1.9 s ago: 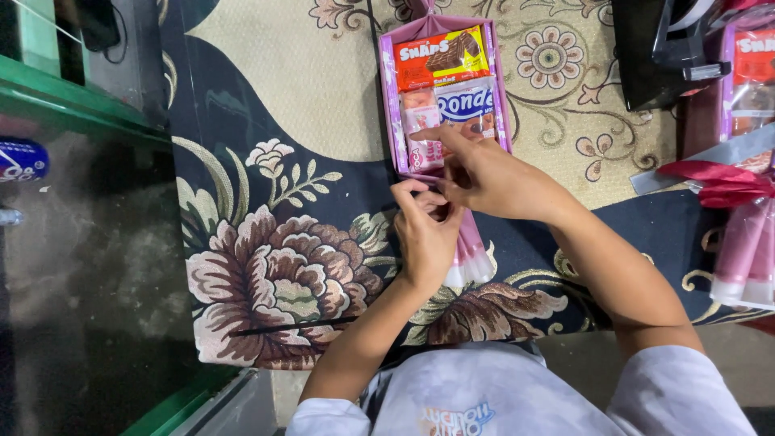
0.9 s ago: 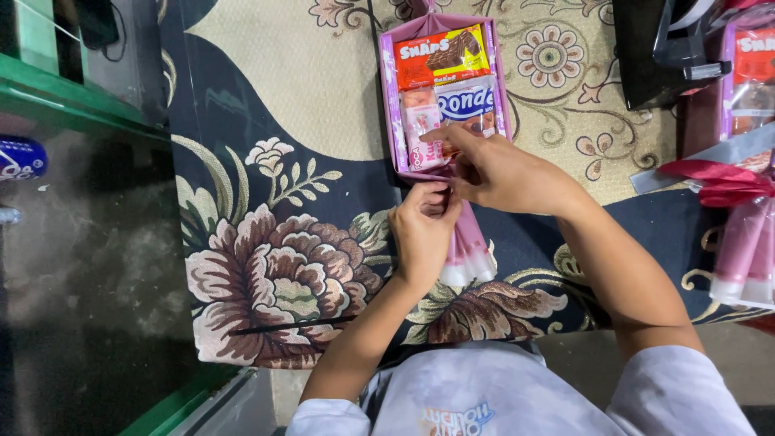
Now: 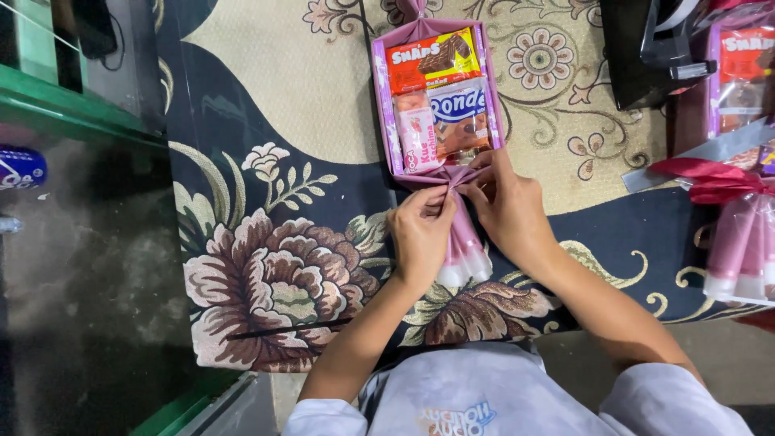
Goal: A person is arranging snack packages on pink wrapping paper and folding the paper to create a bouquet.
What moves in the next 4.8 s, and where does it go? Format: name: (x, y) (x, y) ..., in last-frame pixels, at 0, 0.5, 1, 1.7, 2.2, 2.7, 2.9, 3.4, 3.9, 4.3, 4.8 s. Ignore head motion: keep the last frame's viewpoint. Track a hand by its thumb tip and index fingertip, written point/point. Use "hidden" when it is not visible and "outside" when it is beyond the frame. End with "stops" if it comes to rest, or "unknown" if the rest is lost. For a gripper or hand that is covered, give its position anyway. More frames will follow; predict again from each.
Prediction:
left hand: (452, 198)/(452, 192) (442, 195)/(442, 186) (440, 197)/(439, 186) (426, 213)/(441, 186) (432, 209)/(444, 186) (435, 213)/(446, 189) (430, 211)/(445, 185) (425, 202)/(441, 178) (430, 202)/(445, 180) (420, 197)/(435, 181) (417, 197)/(433, 188)
right hand: (465, 192)/(474, 167) (453, 188)/(456, 185) (456, 204)/(448, 198) (455, 215)/(441, 188) (466, 220)/(455, 181) (468, 218)/(446, 179) (465, 214)/(443, 178) (463, 201)/(448, 177) (466, 194)/(447, 179) (469, 190)/(448, 176) (481, 208)/(453, 195)

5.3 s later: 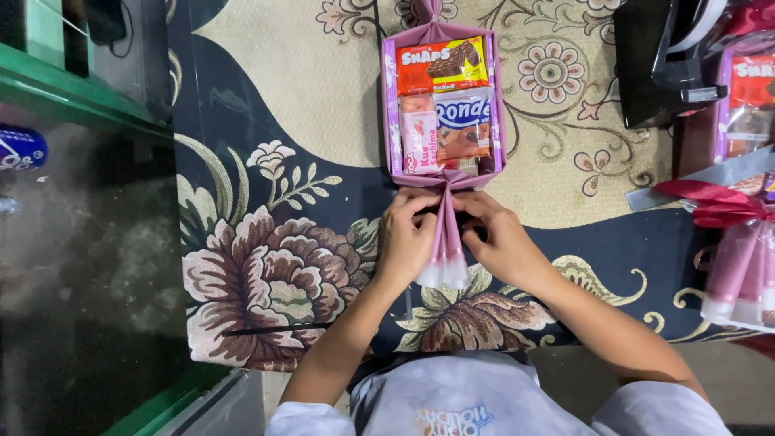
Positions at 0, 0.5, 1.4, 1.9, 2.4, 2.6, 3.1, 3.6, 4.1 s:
left hand: (424, 217)/(442, 198) (428, 215)/(445, 196) (429, 213)/(445, 198) (450, 216)/(454, 192) (445, 235)/(453, 178) (430, 229)/(452, 182) (453, 226)/(453, 184) (451, 229)/(452, 192) (448, 210)/(448, 188)
right hand: (466, 232)/(444, 200) (451, 249)/(445, 191) (463, 228)/(451, 190) (468, 219)/(459, 187) (473, 231)/(454, 180) (471, 221)/(460, 181) (450, 240)/(461, 194) (475, 237)/(463, 196) (468, 243)/(460, 186)

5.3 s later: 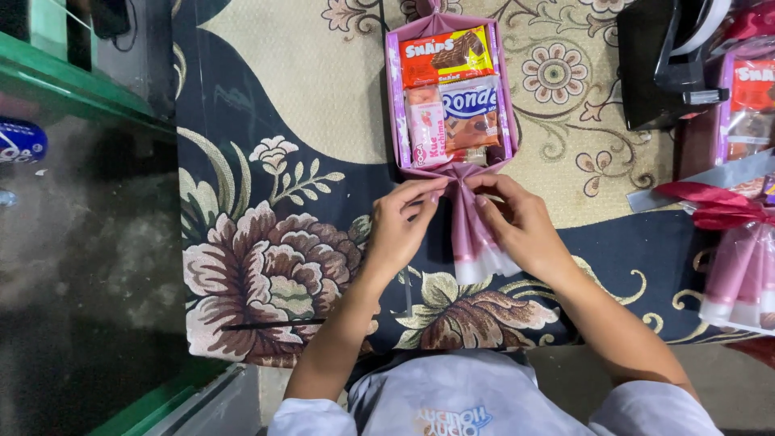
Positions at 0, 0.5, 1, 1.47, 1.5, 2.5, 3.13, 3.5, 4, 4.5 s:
pink paper-wrapped snack box: (451, 98) (450, 97) (450, 98) (451, 98) (450, 97) (449, 97) (455, 119) (459, 124) (477, 123) (522, 94)
clear plastic sheet: (308, 159) (308, 159) (308, 159) (308, 159) (308, 159) (308, 159) (308, 159) (308, 159) (309, 156) (361, 158)
left hand: (437, 202)/(446, 180) (438, 201)/(450, 171) (416, 200)/(431, 186) (432, 213)/(451, 194) (431, 213)/(450, 195) (427, 189)/(387, 129) (408, 182)/(385, 144) (399, 179)/(396, 150) (401, 198)/(367, 152) (444, 224)/(424, 175)
right hand: (479, 200)/(465, 180) (472, 210)/(464, 174) (492, 190)/(473, 187) (476, 205)/(454, 193) (476, 204)/(454, 193) (501, 170)/(524, 137) (498, 161)/(514, 135) (504, 162)/(502, 142) (529, 153)/(527, 129) (573, 139)/(572, 117)

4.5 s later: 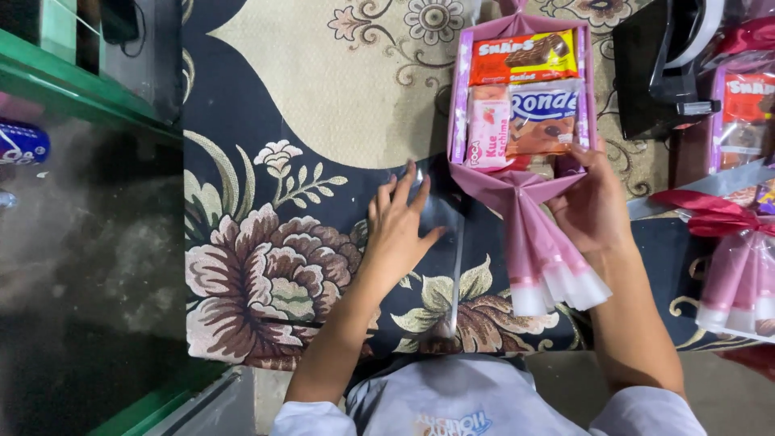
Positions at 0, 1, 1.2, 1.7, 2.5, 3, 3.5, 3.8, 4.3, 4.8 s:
pink paper-wrapped snack box: (523, 104) (556, 91) (559, 91) (547, 95) (556, 104) (522, 97) (469, 101) (445, 110) stops
clear plastic sheet: (366, 163) (453, 164) stops
left hand: (446, 229)/(427, 181) (496, 217)/(479, 187) (437, 227)/(438, 165) (448, 221)/(433, 163) (450, 221)/(439, 167) (413, 193)/(405, 138) (398, 184)/(385, 132) (407, 178)/(380, 130) (409, 178)/(384, 144) (419, 180)/(391, 142)
right hand: (573, 147)/(572, 126) (601, 141)/(611, 116) (606, 138)/(612, 114) (595, 142)/(603, 117) (598, 142)/(621, 99) (563, 160)/(554, 126) (514, 180)/(524, 141) (508, 176)/(509, 144) (499, 169)/(497, 143) (501, 164)/(502, 141)

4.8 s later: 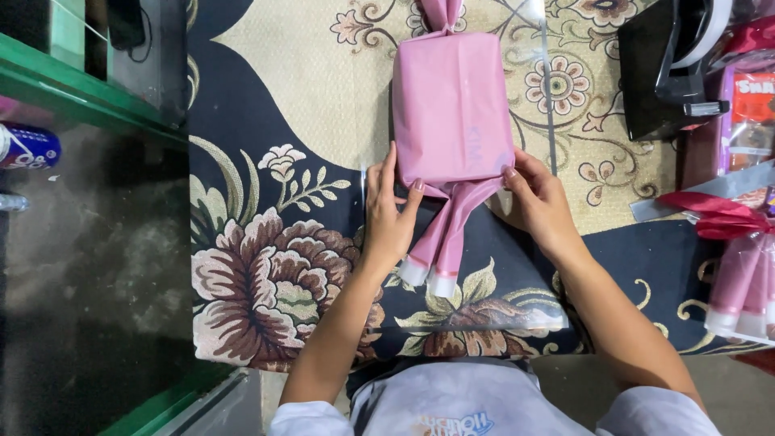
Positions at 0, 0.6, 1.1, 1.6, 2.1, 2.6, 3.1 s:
left hand: (420, 183)/(392, 146) (439, 236)/(442, 216) (451, 213)/(445, 196) (450, 212)/(449, 190) (448, 213)/(456, 191) (441, 208)/(442, 190) (447, 221)/(407, 188)
right hand: (503, 166)/(503, 143) (465, 225)/(469, 214) (459, 226)/(469, 202) (464, 236)/(467, 188) (458, 235)/(460, 187) (474, 220)/(463, 188) (458, 243)/(468, 190)

